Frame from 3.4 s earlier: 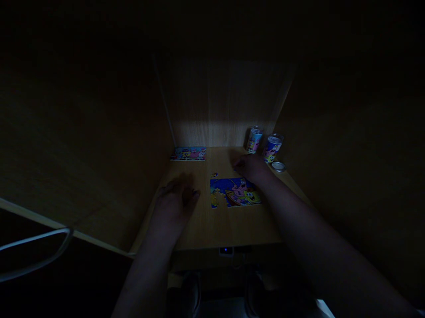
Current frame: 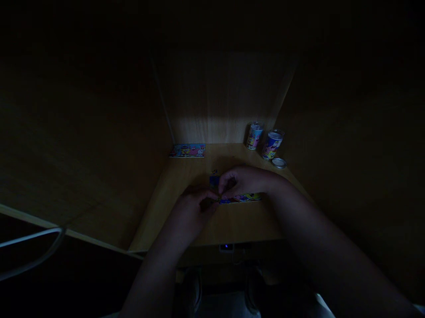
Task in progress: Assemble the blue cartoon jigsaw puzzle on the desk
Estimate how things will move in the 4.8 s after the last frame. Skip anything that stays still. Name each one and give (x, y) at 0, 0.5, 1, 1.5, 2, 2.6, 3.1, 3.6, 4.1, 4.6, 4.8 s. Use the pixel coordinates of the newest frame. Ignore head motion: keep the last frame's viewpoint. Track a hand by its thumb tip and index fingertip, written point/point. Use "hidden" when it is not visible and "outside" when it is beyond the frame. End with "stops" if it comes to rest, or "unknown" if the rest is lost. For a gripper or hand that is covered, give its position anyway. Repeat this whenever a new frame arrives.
left hand: (215, 204)/(221, 202) (218, 205)/(224, 203) (222, 205)/(228, 204) (221, 205)/(227, 205) (225, 207)/(231, 207) (224, 205)/(230, 205) (212, 198)/(220, 197) (213, 204)/(219, 203) stops
right hand: (220, 204)/(222, 197) (224, 209)/(223, 200) (226, 189)/(223, 190) (227, 192)/(224, 191) (227, 192)/(224, 191) (227, 192)/(224, 191) (223, 193)/(222, 192) (222, 211)/(220, 199) stops

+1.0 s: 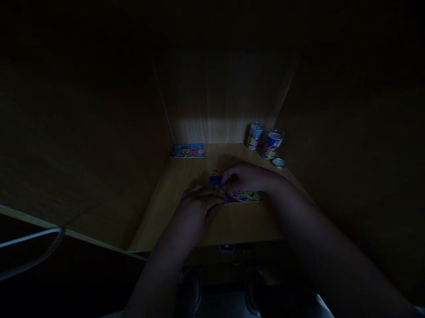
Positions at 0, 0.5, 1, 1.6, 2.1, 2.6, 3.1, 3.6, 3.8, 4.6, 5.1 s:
left hand: (222, 205)/(228, 205) (221, 205)/(227, 205) (225, 207)/(231, 207) (223, 205)/(230, 205) (211, 198)/(219, 198) (213, 204)/(219, 203) (214, 205)/(220, 203) (215, 205)/(221, 203) stops
right hand: (226, 190)/(222, 190) (227, 192)/(224, 191) (227, 192)/(224, 191) (227, 192)/(224, 191) (223, 193)/(222, 192) (222, 211)/(220, 199) (224, 208)/(219, 201) (222, 209)/(218, 200) (221, 210)/(218, 200) (222, 208)/(218, 199) (224, 203)/(223, 198)

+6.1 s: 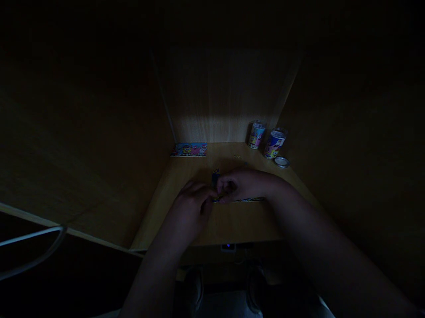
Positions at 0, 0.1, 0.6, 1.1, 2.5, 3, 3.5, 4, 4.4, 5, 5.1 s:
left hand: (210, 199)/(220, 199) (209, 199)/(220, 200) (209, 200)/(220, 204) (210, 200)/(220, 204) (225, 211)/(234, 208) (225, 211)/(233, 207) (225, 209)/(232, 206) (225, 210)/(233, 206) (222, 211)/(235, 205) (218, 206)/(229, 201) (211, 197)/(219, 192)
right hand: (221, 205)/(220, 197) (221, 205)/(219, 198) (220, 203)/(218, 197) (222, 206)/(219, 197) (241, 155)/(244, 158) (240, 166)/(245, 168) (241, 167)/(243, 170) (243, 160)/(247, 162) (254, 154)/(254, 155) (240, 167)/(242, 169) (236, 167)/(238, 168)

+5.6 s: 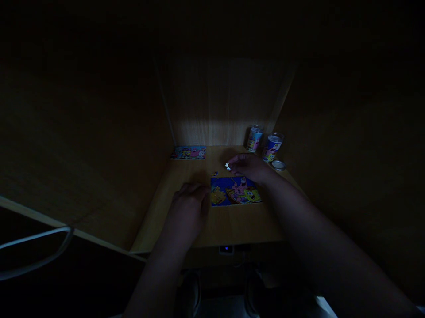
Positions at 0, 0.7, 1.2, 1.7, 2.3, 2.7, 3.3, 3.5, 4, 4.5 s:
small yellow and blue puzzle piece: (215, 173) (215, 173) (219, 172) (220, 169) (222, 191) (223, 193) hidden hidden hidden hidden
small yellow puzzle piece: (227, 166) hidden hidden hidden hidden hidden hidden (232, 170) (231, 169) (222, 178)
left hand: (206, 196)/(212, 194) (203, 200)/(215, 195) (207, 202)/(222, 198) (207, 203)/(222, 200) (209, 203)/(225, 200) (211, 203)/(226, 200) (212, 204)/(224, 203) (212, 206)/(223, 207) (209, 199)/(217, 197) (211, 201)/(219, 200)
right hand: (228, 168)/(228, 165) (230, 166)/(228, 167) (220, 174)/(220, 174) (223, 170)/(221, 170) (223, 193)/(221, 191) (224, 195)/(222, 194) (229, 175)/(227, 175) (241, 165)/(239, 167) (232, 171)/(231, 171) (223, 176)/(220, 175)

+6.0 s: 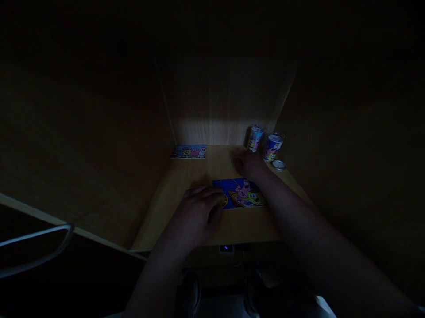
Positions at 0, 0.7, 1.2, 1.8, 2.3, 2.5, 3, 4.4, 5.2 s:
small yellow puzzle piece: hidden hidden (231, 164) (232, 168) (223, 170) (227, 171) hidden (221, 172) (220, 196)
left hand: (222, 208)/(229, 201) (217, 203)/(225, 200) (207, 204)/(224, 196) (204, 204)/(220, 195) (208, 202)/(221, 195) (210, 201)/(222, 197) (224, 213)/(237, 207) (223, 209)/(235, 204) (218, 203)/(218, 203)

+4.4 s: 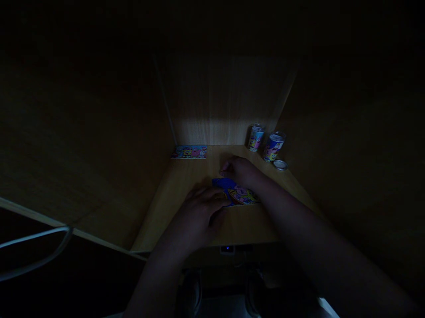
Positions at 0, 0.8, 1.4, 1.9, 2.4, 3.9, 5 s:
dark blue cartoon jigsaw puzzle: (237, 193) (237, 198) (237, 198) (236, 191) (220, 186) (198, 180) (191, 158)
light blue cartoon jigsaw puzzle: (190, 152) (190, 152) (190, 152) (190, 152) (190, 152) (211, 154) (244, 168)
small yellow puzzle piece: (222, 172) (221, 196) hidden hidden hidden hidden hidden
left hand: (223, 209)/(235, 204) (219, 203)/(219, 203) (218, 204)/(218, 200) (228, 211)/(232, 206) (210, 195)/(208, 200) (209, 194)/(206, 184) (206, 173)/(197, 162)
right hand: (222, 173)/(223, 172) (223, 197)/(221, 196) (221, 199)/(220, 198) (229, 160)/(232, 168) (226, 165)/(230, 173) (217, 159)/(217, 157) (234, 179)/(234, 174)

